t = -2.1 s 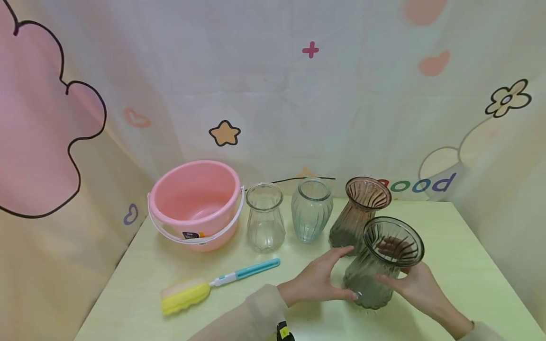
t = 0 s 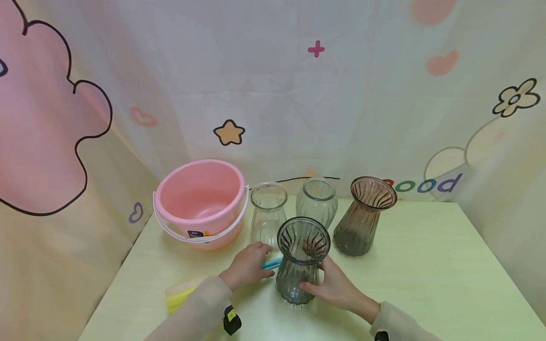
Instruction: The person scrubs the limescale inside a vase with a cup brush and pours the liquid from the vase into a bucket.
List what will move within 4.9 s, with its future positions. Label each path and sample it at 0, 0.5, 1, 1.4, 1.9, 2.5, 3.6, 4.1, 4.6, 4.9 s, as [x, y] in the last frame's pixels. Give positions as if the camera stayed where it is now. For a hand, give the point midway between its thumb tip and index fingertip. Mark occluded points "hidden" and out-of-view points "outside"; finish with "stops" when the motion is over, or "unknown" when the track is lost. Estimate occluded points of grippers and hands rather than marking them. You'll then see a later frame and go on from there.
cup brush with yellow sponge and teal handle: [222, 282] [222, 281] [241, 253] [226, 255] [239, 182] [293, 192] [303, 258] [302, 241] [299, 227] [303, 251]
left hand: [275, 257] [273, 257] [268, 236] [258, 204] [228, 117] [280, 122] [308, 210] [303, 191] [295, 176] [303, 200]

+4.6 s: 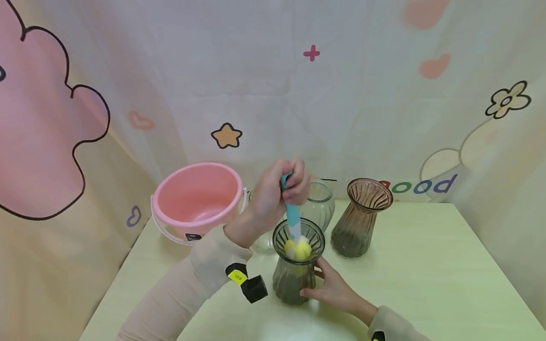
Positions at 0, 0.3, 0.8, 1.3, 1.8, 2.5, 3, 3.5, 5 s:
cup brush with yellow sponge and teal handle: [294, 227] [299, 251] [297, 258] [297, 258] [292, 229] [298, 259] [296, 259] [289, 228] [296, 258]
left hand: [292, 178] [299, 202] [301, 212] [299, 212] [291, 182] [304, 215] [297, 212] [280, 178] [299, 212]

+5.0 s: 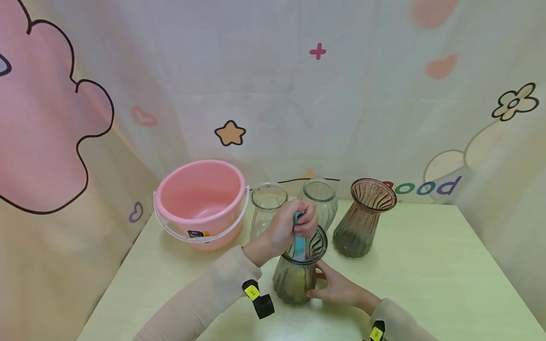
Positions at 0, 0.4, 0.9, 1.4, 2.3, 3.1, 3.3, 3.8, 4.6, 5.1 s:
cup brush with yellow sponge and teal handle: [299, 258] [297, 230] [300, 246] [300, 257] [296, 230] [302, 257] [302, 257] [301, 257] [298, 229] [301, 255]
left hand: [302, 211] [297, 183] [299, 197] [302, 212] [292, 183] [304, 211] [305, 212] [303, 213] [294, 181] [302, 208]

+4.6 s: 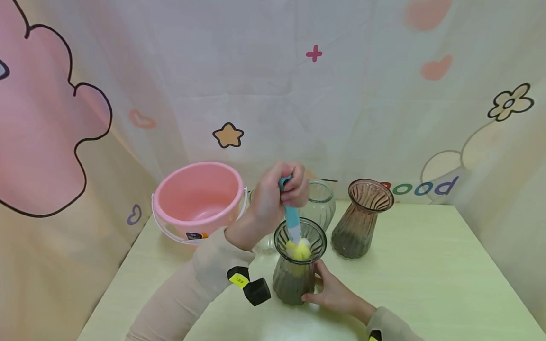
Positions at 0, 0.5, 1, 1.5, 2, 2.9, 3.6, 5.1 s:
cup brush with yellow sponge and teal handle: [294, 229] [298, 256] [298, 257] [297, 249] [294, 229] [300, 257] stops
left hand: [290, 181] [299, 209] [299, 212] [294, 202] [289, 182] [303, 212] [302, 208] [296, 210]

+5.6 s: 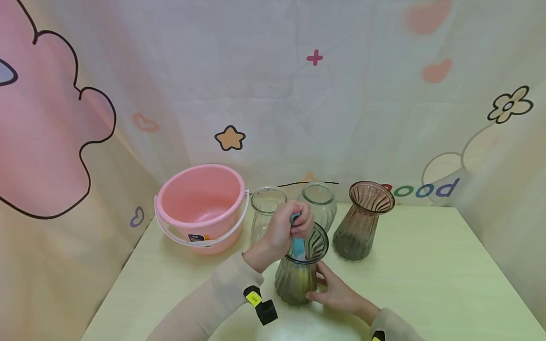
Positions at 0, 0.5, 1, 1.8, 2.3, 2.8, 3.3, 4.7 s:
cup brush with yellow sponge and teal handle: [299, 258] [293, 230] [301, 255] [300, 260] [295, 232] [292, 212] [250, 189] [223, 268]
left hand: [298, 212] [288, 182] [301, 209] [302, 214] [294, 185] [286, 157] [262, 123] [280, 247]

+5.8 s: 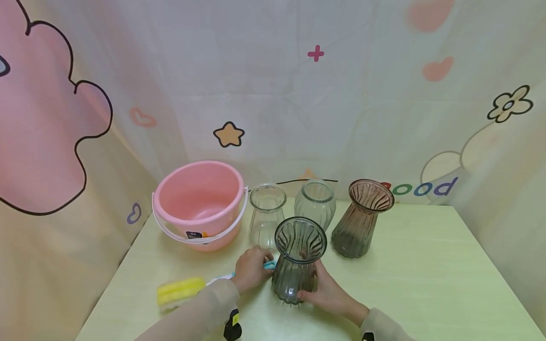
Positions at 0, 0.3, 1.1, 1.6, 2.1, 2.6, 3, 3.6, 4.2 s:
dark gray ribbed glass vase: [297, 262] [295, 262] [293, 263] [294, 248] [279, 187] [252, 145] [261, 151] [262, 147] [260, 137]
left hand: [274, 260] [269, 254] [217, 228] [173, 204] [165, 199] [167, 199] [167, 199] [167, 199] [173, 186]
right hand: [300, 262] [301, 256] [290, 258] [293, 239] [282, 190] [262, 153] [253, 155] [255, 150] [256, 143]

